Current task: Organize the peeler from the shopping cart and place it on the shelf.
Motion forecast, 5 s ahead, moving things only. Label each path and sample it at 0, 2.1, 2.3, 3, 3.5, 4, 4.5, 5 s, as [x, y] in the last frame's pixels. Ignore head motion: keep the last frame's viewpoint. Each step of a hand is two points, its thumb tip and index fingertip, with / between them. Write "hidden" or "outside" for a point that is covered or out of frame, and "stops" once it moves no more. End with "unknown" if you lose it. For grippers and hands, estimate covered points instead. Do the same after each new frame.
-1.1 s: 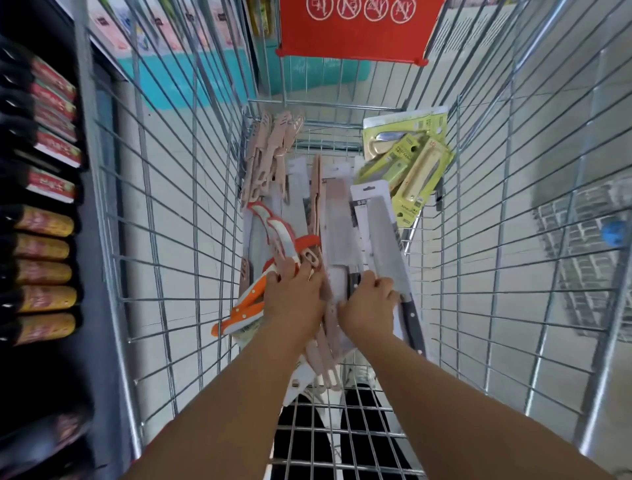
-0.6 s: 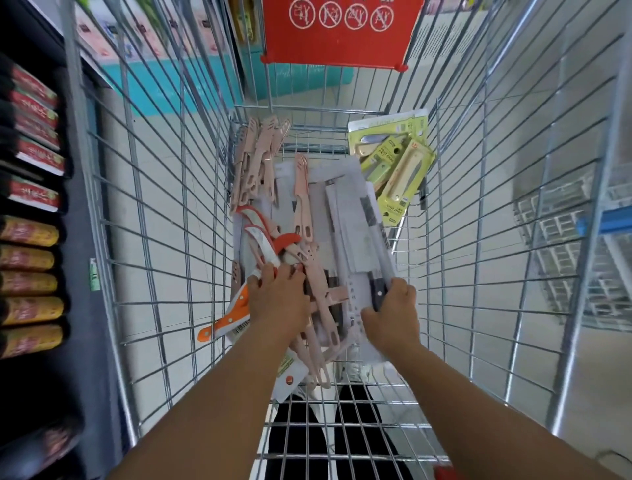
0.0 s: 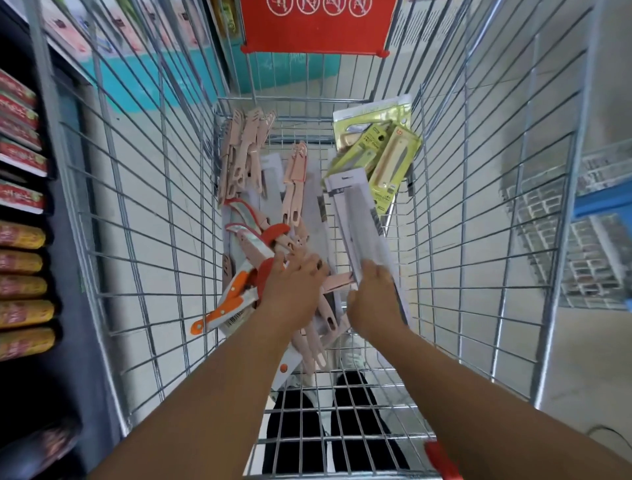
packaged black-handled kitchen knife: hidden [302, 222] [335, 231] [365, 250] [340, 218] stops
orange-handled curved knife: [229, 310] [224, 309] [224, 311] [224, 311] [224, 310] [215, 299] [206, 288] [206, 288]
pink sheathed paring knife: hidden hidden hidden [356, 351] [329, 326] [273, 207] [274, 159] [258, 124]
left hand: [313, 290]/[330, 255] [280, 261]/[265, 235] [282, 269]/[279, 261] unknown
right hand: [357, 295]/[363, 265] [312, 285]/[324, 274] [342, 297]/[356, 278] [379, 306]/[397, 282] [318, 321]/[323, 316] [292, 233]/[276, 221] [282, 177]/[281, 185] [266, 142]/[261, 139]

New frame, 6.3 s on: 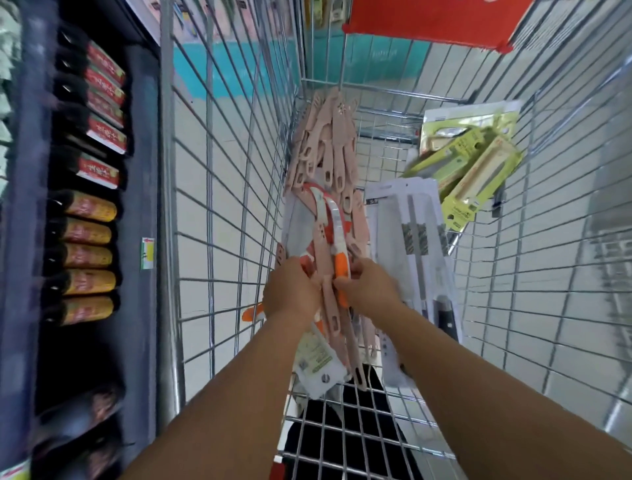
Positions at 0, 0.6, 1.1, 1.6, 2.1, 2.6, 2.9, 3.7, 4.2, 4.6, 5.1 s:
carded peeler with white barcode back: [316, 356] [316, 356] [316, 356] [362, 294] [480, 174] [485, 187] [485, 197] stops
orange-handled curved knife: [337, 242] [337, 223] hidden hidden hidden hidden hidden hidden hidden hidden hidden
orange-handled curved knife: [259, 311] [324, 267] [297, 275] [286, 260] [288, 260] [298, 253] [304, 244] hidden hidden hidden hidden
pink sheathed paring knife: hidden hidden hidden [341, 227] [341, 227] [341, 227] [338, 221] [349, 212] [365, 148] [355, 137] [329, 138]
left hand: [320, 268]/[307, 274] [321, 206]/[323, 223] [314, 265]/[298, 240] [298, 284]/[288, 245] [304, 291]/[290, 245] [319, 279]/[299, 237] [318, 283]/[313, 243] [328, 256]/[314, 216] [311, 255]/[302, 210] [309, 255]/[297, 203] [327, 244]/[310, 205]
right hand: [336, 276]/[338, 276] [330, 268]/[331, 255] [314, 321]/[321, 314] [380, 293]/[378, 296] [505, 191]/[501, 189] [473, 230]/[494, 189] [363, 249]/[367, 227] [377, 250]/[375, 239] [367, 188]/[371, 182] [352, 175]/[362, 165] [350, 183]/[356, 153]

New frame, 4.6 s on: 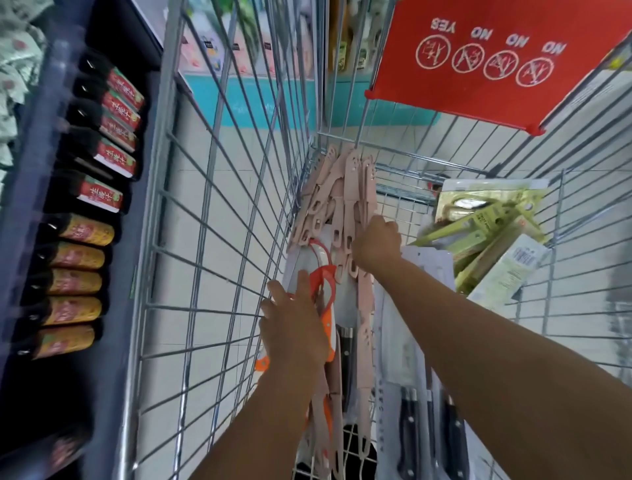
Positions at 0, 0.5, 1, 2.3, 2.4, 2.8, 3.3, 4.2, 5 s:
pink sheathed paring knife: [368, 198] [340, 197] [332, 198] [332, 198] [332, 198] [332, 198] [332, 198] hidden hidden
pink sheathed paring knife: hidden [364, 378] [364, 378] [380, 391] [378, 388] [365, 311] [364, 296] [361, 227] [348, 188]
pink sheathed paring knife: hidden hidden hidden [313, 360] [315, 365] [343, 336] [317, 315] [331, 239] [323, 183]
left hand: [306, 325]/[299, 265] [328, 316]/[313, 271] [325, 328]/[325, 274] [330, 397]/[329, 388] [334, 397]/[329, 407] [335, 358]/[329, 359] [309, 342]/[302, 323] [327, 279]/[315, 238] [341, 221]/[326, 201]
right hand: [362, 237]/[373, 225] [359, 246]/[367, 214] [352, 241]/[364, 213] [383, 365]/[375, 365] [382, 366]/[373, 360] [363, 332]/[351, 333] [372, 346]/[378, 325] [364, 256]/[360, 270] [353, 206]/[349, 196]

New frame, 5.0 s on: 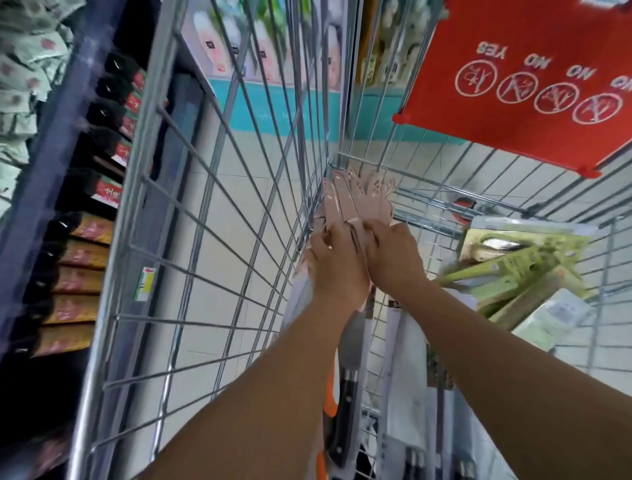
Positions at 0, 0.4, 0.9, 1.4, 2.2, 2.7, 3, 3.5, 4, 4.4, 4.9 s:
packaged black-handled kitchen knife: [353, 356] [353, 356] [353, 356] [353, 356] [365, 368] [446, 406] [438, 383] [439, 399] stops
orange-handled curved knife: [326, 400] [326, 400] [326, 400] [326, 400] [326, 400] [326, 400] [326, 400] [326, 400] [336, 368] [360, 418] [360, 408]
orange-handled curved knife: [262, 427] [262, 427] [262, 427] [262, 427] [262, 427] [262, 427] [310, 381] [307, 386] [311, 365] [307, 365] [296, 377]
pink sheathed paring knife: [339, 208] [339, 230] [339, 230] [339, 230] [339, 230] hidden hidden hidden hidden hidden hidden
left hand: [355, 252]/[340, 227] [331, 309]/[325, 258] [309, 431]/[305, 362] [301, 452]/[292, 365] [299, 447]/[297, 368] [314, 458]/[308, 385] [303, 458]/[304, 381] [286, 422]/[270, 386] [296, 430]/[279, 380] [294, 424]/[274, 391] [298, 453]/[268, 406]
right hand: [369, 235]/[365, 223] [362, 281]/[362, 254] [323, 428]/[331, 381] [323, 414]/[329, 382] [344, 440]/[377, 408] outside outside [334, 406]/[355, 378] [328, 385]/[350, 368] [366, 477]/[373, 455] [319, 458]/[332, 430]

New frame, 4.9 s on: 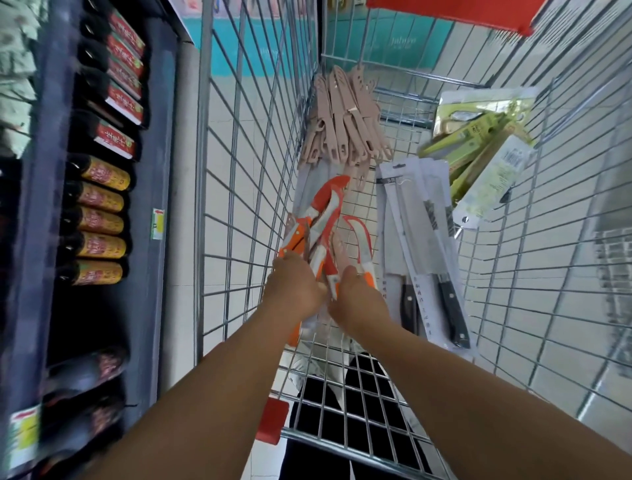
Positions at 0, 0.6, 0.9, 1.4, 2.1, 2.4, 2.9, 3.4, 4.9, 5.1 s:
packaged black-handled kitchen knife: [310, 193] [310, 193] [310, 193] [310, 193] [310, 193] [311, 225] [312, 229] [308, 230] [429, 235] [431, 246]
orange-handled curved knife: [364, 255] [368, 263] [367, 261] [366, 252] [371, 248] [374, 256] [385, 262] stops
orange-handled curved knife: [305, 221] [305, 221] [305, 221] [310, 210] [347, 249] [353, 270] stops
orange-handled curved knife: [316, 230] [316, 230] [316, 230] [322, 211] [359, 249] [336, 272] stops
orange-handled curved knife: [332, 279] [345, 257] [349, 264] [347, 256] [343, 283] [341, 296] stops
pink sheathed paring knife: hidden hidden hidden hidden [285, 254] [285, 254] [286, 253] [305, 261] [383, 238] [341, 259]
left hand: [321, 283]/[292, 262] [351, 284]/[320, 266] [343, 282]/[322, 252] [301, 239]/[299, 205] [359, 302]/[334, 268] [320, 292]/[296, 261] [297, 288]/[287, 273] [310, 298]/[300, 295] [370, 267]/[369, 265] [336, 274]/[330, 279]
right hand: [337, 293]/[344, 277] [362, 289]/[378, 290] [368, 292]/[381, 285] [340, 296]/[323, 272] [355, 268]/[354, 271] [363, 283]/[368, 259] [318, 308]/[315, 299] [313, 307]/[308, 297] [434, 299]/[452, 272] [443, 308]/[461, 285]

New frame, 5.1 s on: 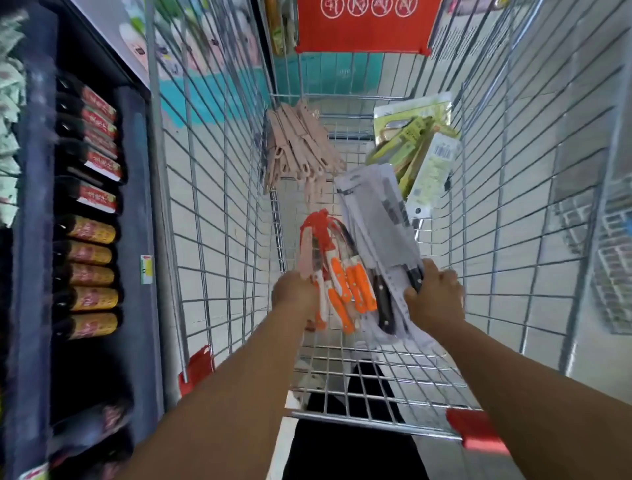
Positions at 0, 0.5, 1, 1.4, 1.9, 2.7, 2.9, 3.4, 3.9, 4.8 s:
orange-handled curved knife: [357, 265] [357, 265] [357, 265] [357, 265] [357, 265] [357, 265] [357, 265] [357, 265] [357, 265] [316, 257]
orange-handled curved knife: [334, 272] [334, 262] [330, 256] [307, 267] [307, 267] [304, 266] [303, 266] [320, 251] [320, 251] [300, 262]
orange-handled curved knife: [334, 295] [334, 295] [334, 295] [334, 295] [334, 295] [334, 295] [300, 289] [320, 280] [320, 280] [306, 306]
pink sheathed paring knife: [306, 259] [283, 270] [270, 260] [272, 259] [280, 252] [268, 249] [266, 247] [264, 251] [271, 246] [267, 220]
pink sheathed paring knife: hidden hidden [315, 303] [326, 259] [320, 268] [284, 259] [266, 251] [262, 250] [269, 247] [262, 224]
pink sheathed paring knife: hidden hidden hidden hidden hidden hidden [302, 315] [297, 302] [305, 263] [278, 229]
left hand: [310, 276]/[307, 283] [291, 292]/[287, 291] [298, 281]/[282, 287] [289, 285]/[281, 288] [283, 274]/[287, 276] [278, 268]/[280, 266] [270, 272]/[274, 260] [272, 275]/[273, 269] [278, 271]/[275, 264] [279, 246]/[278, 243]
right hand: [410, 290]/[422, 267] [328, 306]/[325, 271] [334, 289]/[326, 261] [330, 297]/[319, 273] [340, 283]/[338, 274] [293, 270]/[287, 275] [317, 314]/[302, 300] [303, 301]/[307, 304] [315, 288]/[316, 299] [303, 294]/[311, 258]

